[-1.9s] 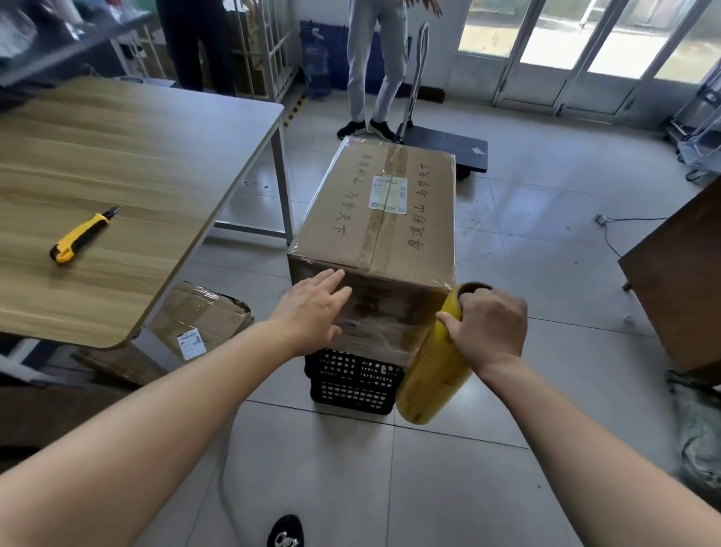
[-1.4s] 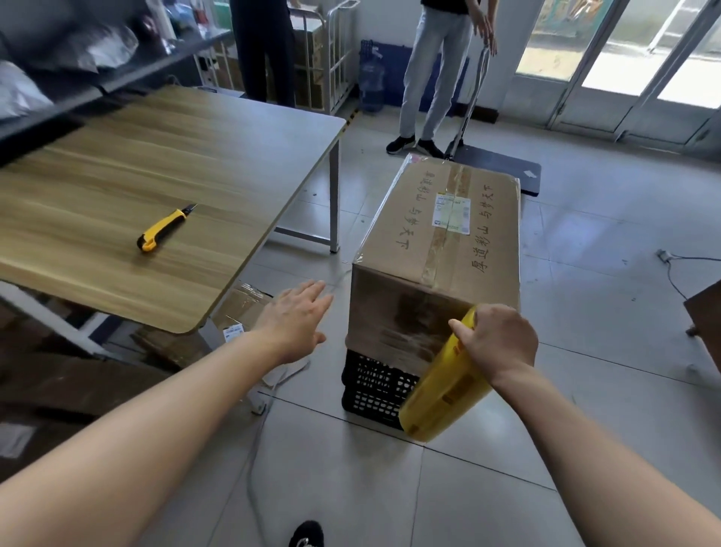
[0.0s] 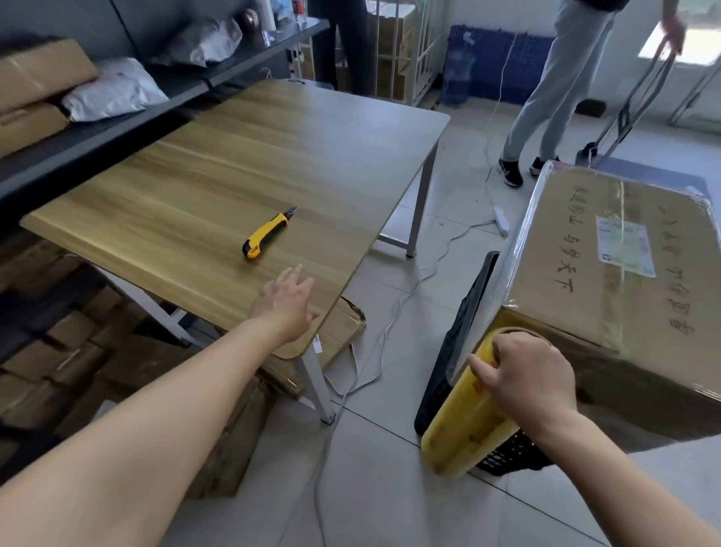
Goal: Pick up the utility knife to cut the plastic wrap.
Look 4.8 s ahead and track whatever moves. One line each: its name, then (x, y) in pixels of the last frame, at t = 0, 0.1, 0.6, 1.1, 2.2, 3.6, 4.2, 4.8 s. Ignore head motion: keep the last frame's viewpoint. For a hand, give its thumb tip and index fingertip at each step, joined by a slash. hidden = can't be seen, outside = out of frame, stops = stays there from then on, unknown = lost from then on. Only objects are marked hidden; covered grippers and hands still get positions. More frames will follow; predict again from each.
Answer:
yellow roll of plastic wrap: (478, 411) (471, 404) (475, 389) (474, 380) (476, 378) outside outside outside
yellow and black utility knife: (268, 233) (268, 233) (268, 233) (268, 233) (287, 245) (580, 435) (619, 472) (703, 519)
left hand: (317, 307)/(311, 277) (308, 294)/(299, 266) (288, 268)/(273, 244) (272, 265)/(262, 249) (279, 265)/(266, 262) (571, 472)/(577, 468) (612, 510)/(603, 488) outside
right hand: (467, 352)/(503, 370) (465, 355)/(501, 370) (472, 354)/(502, 364) (473, 354)/(504, 359) (473, 353)/(505, 359) outside outside outside

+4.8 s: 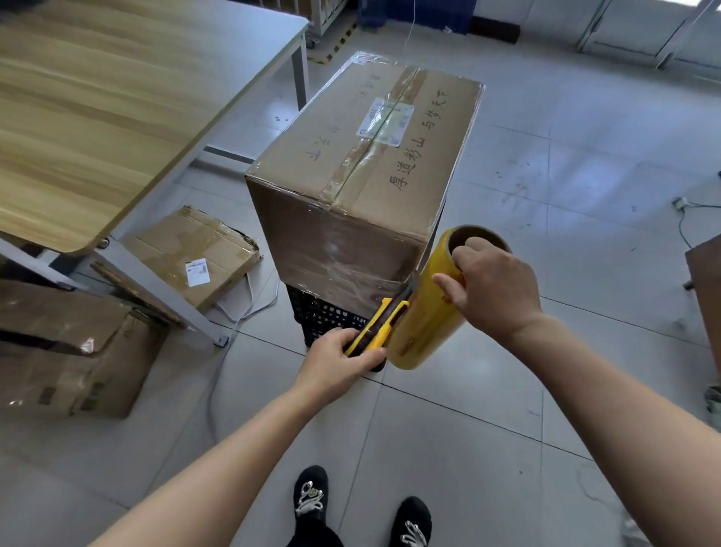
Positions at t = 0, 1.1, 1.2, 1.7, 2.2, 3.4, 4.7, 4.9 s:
yellow roll of plastic wrap: (435, 302) (444, 299) (446, 298) (446, 295) (448, 293) (447, 296) (451, 291) (452, 289)
yellow and black utility knife: (379, 326) (398, 312) (400, 311) (404, 312) (407, 306) (400, 323) (397, 326) (395, 331)
left hand: (382, 349)/(368, 358) (399, 319)/(399, 336) (400, 318)/(402, 331) (401, 319)/(403, 336) (409, 312)/(407, 332) (399, 329)/(396, 344) (396, 328)/(393, 350) (395, 328)/(391, 353)
right hand: (435, 275)/(463, 277) (443, 272)/(472, 274) (443, 271)/(473, 273) (444, 268)/(472, 271) (443, 265)/(473, 266) (448, 265)/(475, 270) (451, 263)/(481, 266) (453, 261)/(483, 264)

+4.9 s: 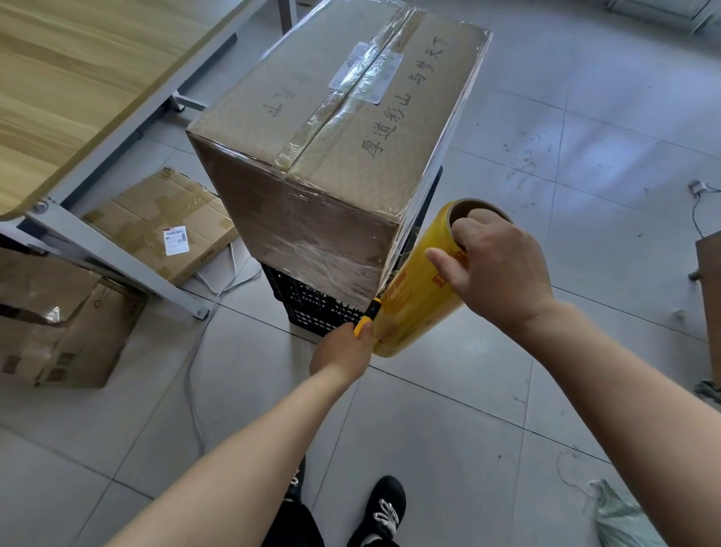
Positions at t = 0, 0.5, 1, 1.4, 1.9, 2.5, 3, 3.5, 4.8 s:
yellow roll of plastic wrap: (426, 282) (425, 283) (426, 286) (427, 285) (430, 283) (428, 283) (430, 283) (426, 287) (455, 322)
yellow and black utility knife: (365, 321) (358, 333) (359, 334) (357, 341) (353, 346) (351, 345) (352, 352) (348, 349) (379, 338)
left hand: (366, 317)/(362, 345) (360, 331)/(357, 353) (359, 331)/(353, 354) (358, 339)/(352, 363) (352, 349)/(346, 369) (351, 345)/(348, 366) (351, 353)/(345, 374) (349, 349)/(345, 374) (379, 338)/(369, 360)
right hand: (430, 248)/(464, 255) (434, 252)/(468, 256) (433, 254)/(467, 257) (433, 254)/(466, 258) (435, 256)/(469, 259) (432, 256)/(468, 260) (434, 258)/(467, 263) (432, 259)/(467, 263) (454, 290)/(485, 294)

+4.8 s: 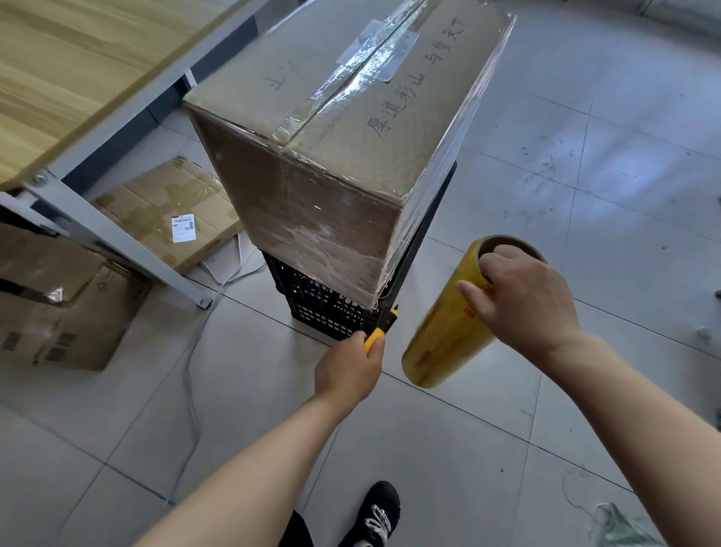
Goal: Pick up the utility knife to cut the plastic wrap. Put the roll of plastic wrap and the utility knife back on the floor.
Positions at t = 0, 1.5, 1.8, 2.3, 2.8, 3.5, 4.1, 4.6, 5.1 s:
yellow roll of plastic wrap: (460, 319) (450, 353) (453, 358) (449, 351) (414, 361) (330, 389) (317, 373) (316, 379) (311, 378)
yellow and black utility knife: (377, 334) (393, 298) (389, 313) (385, 318) (349, 357) (255, 407) (271, 394) stops
left hand: (378, 334)/(366, 357) (380, 304)/(386, 290) (375, 318)/(376, 315) (376, 325)/(382, 317) (361, 360)/(362, 362) (265, 395)/(262, 407) (279, 381)/(279, 391) (277, 385)/(280, 384) (286, 383)/(281, 387)
right hand: (460, 284)/(494, 289) (450, 341)/(481, 340) (452, 347)/(482, 344) (445, 346)/(472, 344) (411, 382)/(431, 375) (333, 387)/(337, 390) (308, 388)/(314, 389) (306, 395)/(311, 391) (295, 392)/(306, 390)

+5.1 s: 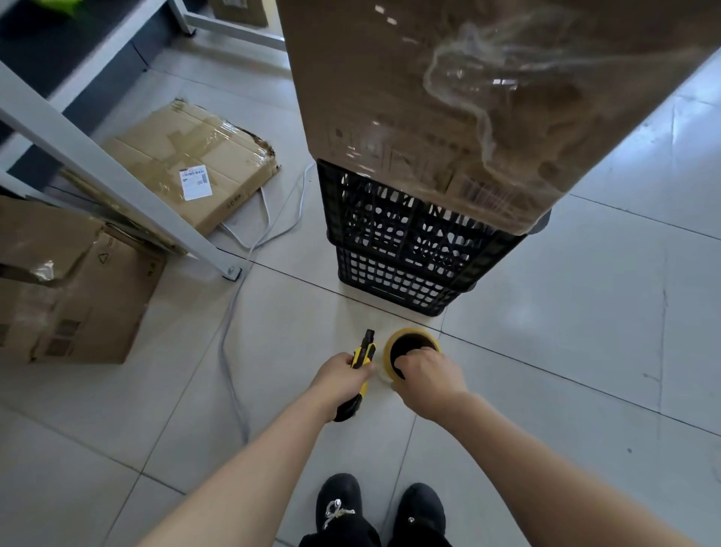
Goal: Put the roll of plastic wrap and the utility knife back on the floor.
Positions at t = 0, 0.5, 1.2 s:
left hand: (374, 363)/(368, 368) (369, 371)/(367, 365) (354, 383)/(362, 375)
right hand: (391, 375)/(403, 371) (385, 360)/(398, 360) (362, 394)/(356, 374)

